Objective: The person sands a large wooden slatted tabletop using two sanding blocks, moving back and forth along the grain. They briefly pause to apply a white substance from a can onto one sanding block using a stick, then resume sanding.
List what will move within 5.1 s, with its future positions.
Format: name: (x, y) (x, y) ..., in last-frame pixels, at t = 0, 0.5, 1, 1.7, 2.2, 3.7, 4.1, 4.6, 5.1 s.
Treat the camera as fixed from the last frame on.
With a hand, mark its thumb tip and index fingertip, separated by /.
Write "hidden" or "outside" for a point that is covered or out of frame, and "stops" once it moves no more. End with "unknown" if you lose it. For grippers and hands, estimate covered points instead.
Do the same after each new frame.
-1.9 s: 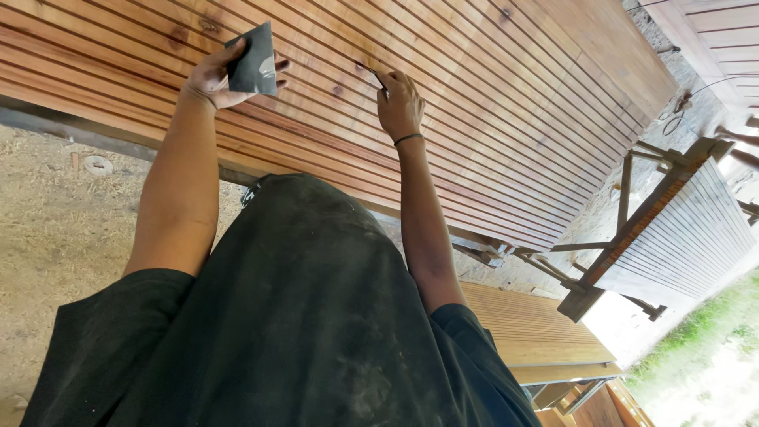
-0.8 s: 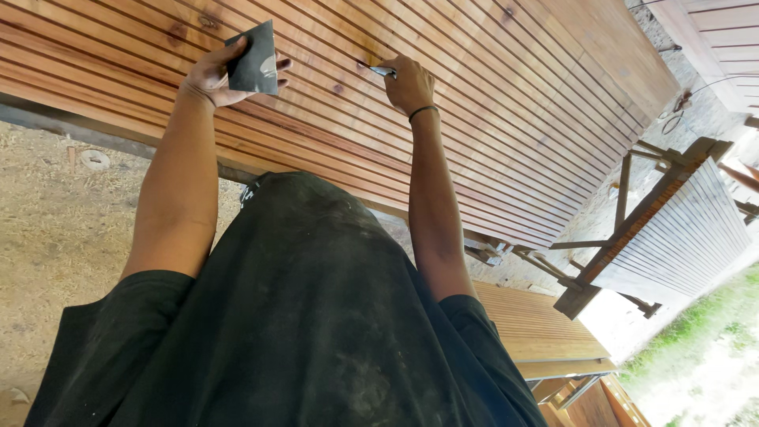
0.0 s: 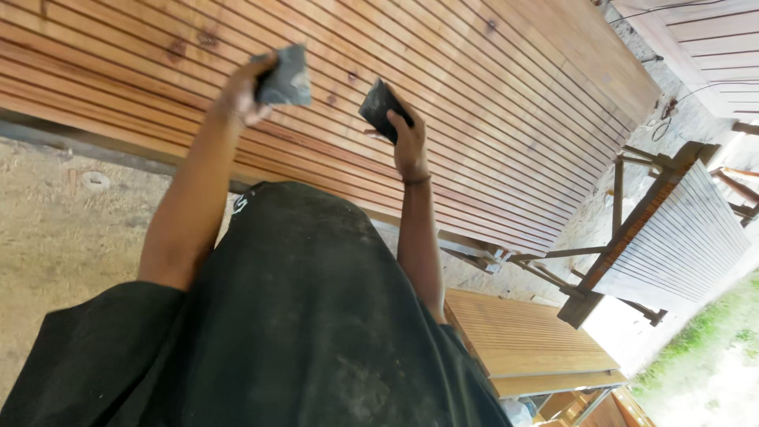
dark metal scraper plate with putty blob: (283, 77) (389, 126) (379, 149) outside outside outside stops
greenish metal scraper plate: (384, 110) (433, 185) (430, 194) (361, 119) (349, 106) (355, 95) (363, 122) (353, 103) (398, 145)
left hand: (272, 51)/(294, 53) (379, 104)/(386, 104) (381, 130)/(369, 149) outside outside outside outside outside outside
right hand: (391, 113)/(387, 88) (434, 187)/(429, 166) (420, 204)/(412, 185) (374, 121)/(371, 114) (361, 108)/(357, 105) (369, 91)/(362, 90) (375, 125)/(370, 119) (367, 103)/(363, 97) (408, 151)/(411, 145)

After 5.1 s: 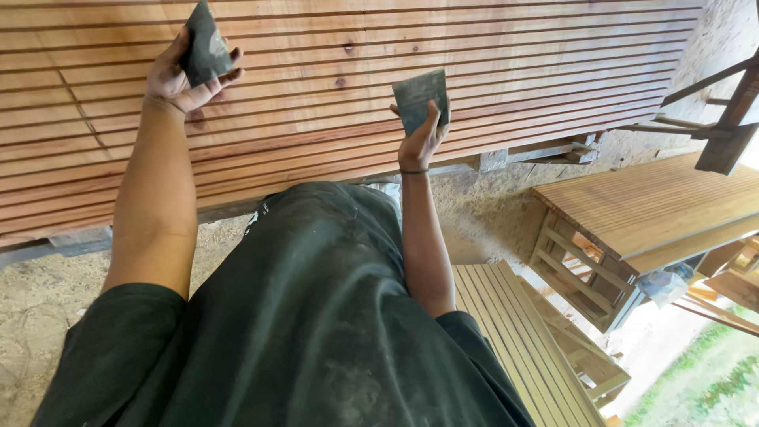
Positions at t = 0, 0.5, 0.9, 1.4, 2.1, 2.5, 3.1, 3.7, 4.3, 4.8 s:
dark metal scraper plate with putty blob: (205, 47) (348, 127) (369, 136) (371, 141) (268, 66) (267, 81) stops
greenish metal scraper plate: (422, 101) (396, 143) (427, 166) (435, 162) (404, 91) (389, 58) (367, 74) (358, 62) (357, 79) (358, 60)
left hand: (179, 30)/(207, 29) (335, 114)/(345, 107) (351, 121)/(360, 114) (370, 128)/(371, 139) (246, 53)/(260, 41) (250, 63)/(279, 57) stops
right hand: (434, 103)/(435, 92) (404, 158)/(401, 133) (432, 183)/(419, 162) (425, 185)/(410, 170) (401, 97)/(380, 79) (393, 66)/(378, 47) (383, 63)/(373, 56) (371, 57)/(363, 51) (368, 77)/(362, 69) (367, 55)/(357, 51)

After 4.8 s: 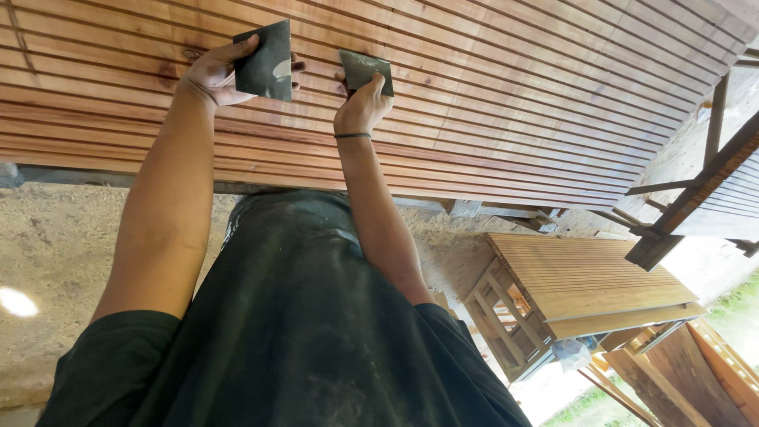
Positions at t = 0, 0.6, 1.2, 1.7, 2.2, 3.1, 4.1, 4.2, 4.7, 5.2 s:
dark metal scraper plate with putty blob: (264, 62) (266, 67) (378, 116) (357, 125) (344, 117) (374, 126) (331, 160) (335, 157) (343, 132) (241, 40)
greenish metal scraper plate: (366, 74) (444, 75) (420, 176) (415, 181) (399, 188) (360, 196) (417, 208) (430, 213) (410, 183) (407, 75)
left hand: (252, 38)/(285, 41) (257, 42)/(285, 49) (364, 95)/(375, 94) (357, 102)/(359, 110) (335, 101)/(336, 115) (354, 119)/(366, 125) (312, 143)/(321, 157) (322, 142)/(312, 167) (328, 121)/(334, 138) (222, 5)/(244, 17)
right hand: (378, 72)/(368, 64) (444, 87)/(442, 79) (419, 181)/(420, 157) (412, 197)/(400, 172) (396, 203)/(379, 178) (362, 206)/(340, 188) (418, 224)/(397, 207) (419, 223)/(401, 206) (401, 201)/(382, 180) (406, 77)/(398, 57)

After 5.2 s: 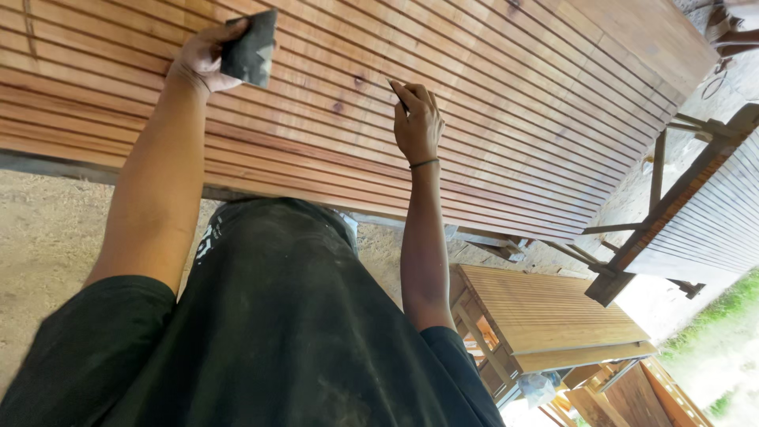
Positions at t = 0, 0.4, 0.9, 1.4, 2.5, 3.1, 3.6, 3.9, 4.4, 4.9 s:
dark metal scraper plate with putty blob: (250, 50) (257, 48) (261, 58) (258, 49) (261, 52) (266, 40) (373, 103) (355, 104) (338, 113) (251, 19)
greenish metal scraper plate: (400, 97) (392, 89) (388, 92) (394, 71) (399, 72) (404, 92) (411, 152) (412, 163) (397, 160) (379, 119)
left hand: (238, 17)/(257, 30) (249, 24)/(279, 33) (253, 29)/(281, 36) (250, 20)/(282, 29) (254, 26)/(285, 34) (261, 17)/(287, 26) (358, 80)/(369, 88) (340, 81)/(338, 82) (335, 91)/(327, 120) outside/(255, 4)
right hand: (399, 99)/(393, 81) (387, 98)/(385, 72) (385, 100)/(380, 77) (400, 70)/(390, 65) (401, 64)/(388, 60) (413, 99)/(411, 71) (411, 165)/(406, 135) (409, 184)/(400, 153) (379, 177)/(368, 154) (393, 116)/(385, 102)

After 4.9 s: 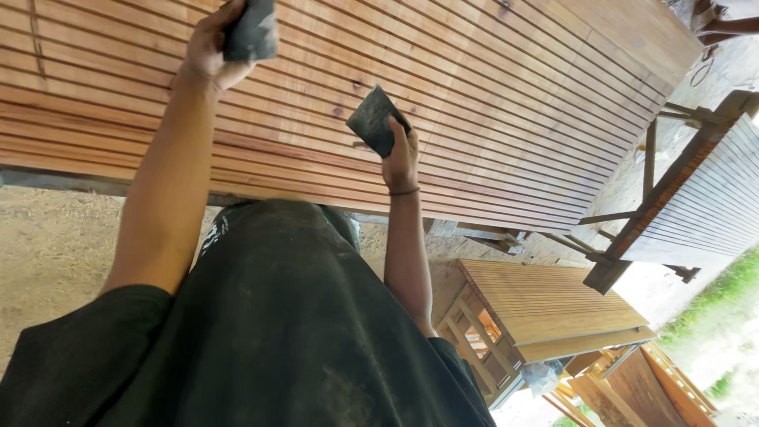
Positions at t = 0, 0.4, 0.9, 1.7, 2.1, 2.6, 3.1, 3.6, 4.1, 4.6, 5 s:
dark metal scraper plate with putty blob: (250, 30) (254, 30) (254, 34) (254, 32) (255, 35) (263, 46) (331, 123) (166, 81) (232, 125) (315, 143) (311, 168)
greenish metal scraper plate: (377, 121) (366, 95) (365, 83) (364, 95) (366, 87) (441, 136) (373, 158) (407, 107) (337, 90) (369, 208) (378, 220)
left hand: (236, 4)/(254, 15) (245, 9)/(269, 17) (245, 8)/(270, 15) (246, 15)/(272, 21) (246, 9)/(266, 21) (258, 20)/(281, 25) (321, 106)/(332, 102) (129, 66)/(152, 46) (209, 112)/(226, 96) (301, 131)/(318, 128) (309, 152)/(300, 171)
right hand: (391, 117)/(383, 103) (386, 99)/(379, 92) (382, 77)/(376, 75) (380, 100)/(377, 100) (382, 84)/(375, 85) (454, 141)/(454, 125) (369, 175)/(365, 148) (401, 105)/(407, 98) (330, 96)/(329, 77) (368, 217)/(360, 195) (359, 233)/(354, 211)

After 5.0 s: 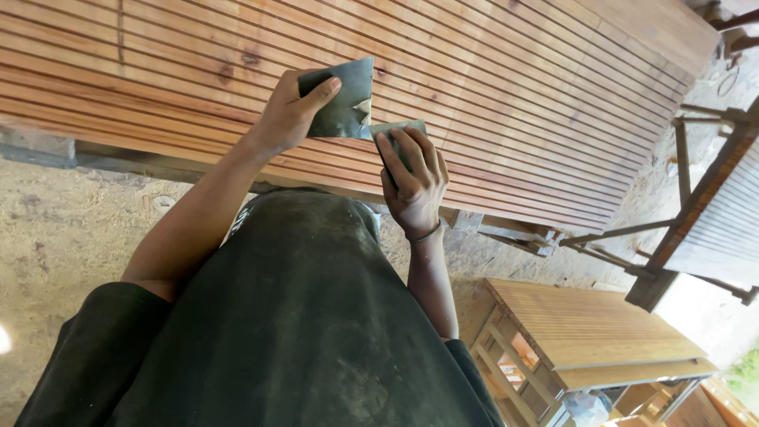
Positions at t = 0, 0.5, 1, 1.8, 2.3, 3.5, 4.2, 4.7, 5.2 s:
dark metal scraper plate with putty blob: (339, 100) (319, 78) (334, 86) (348, 98) (299, 78) (273, 13) (279, 5) stops
greenish metal scraper plate: (401, 145) (358, 143) (384, 124) (406, 139) (409, 134) (429, 61) (416, 49) (420, 51) (414, 44)
left hand: (338, 80)/(329, 105) (306, 55)/(308, 88) (328, 70)/(325, 96) (320, 75)/(324, 75) (286, 62)/(278, 101) outside outside stops
right hand: (384, 163)/(379, 133) (356, 158)/(338, 133) (374, 139)/(364, 108) (408, 153)/(396, 128) (396, 151)/(380, 125) (428, 67)/(426, 51) (409, 61)/(409, 34) (405, 64)/(408, 36) (416, 48)/(411, 47)

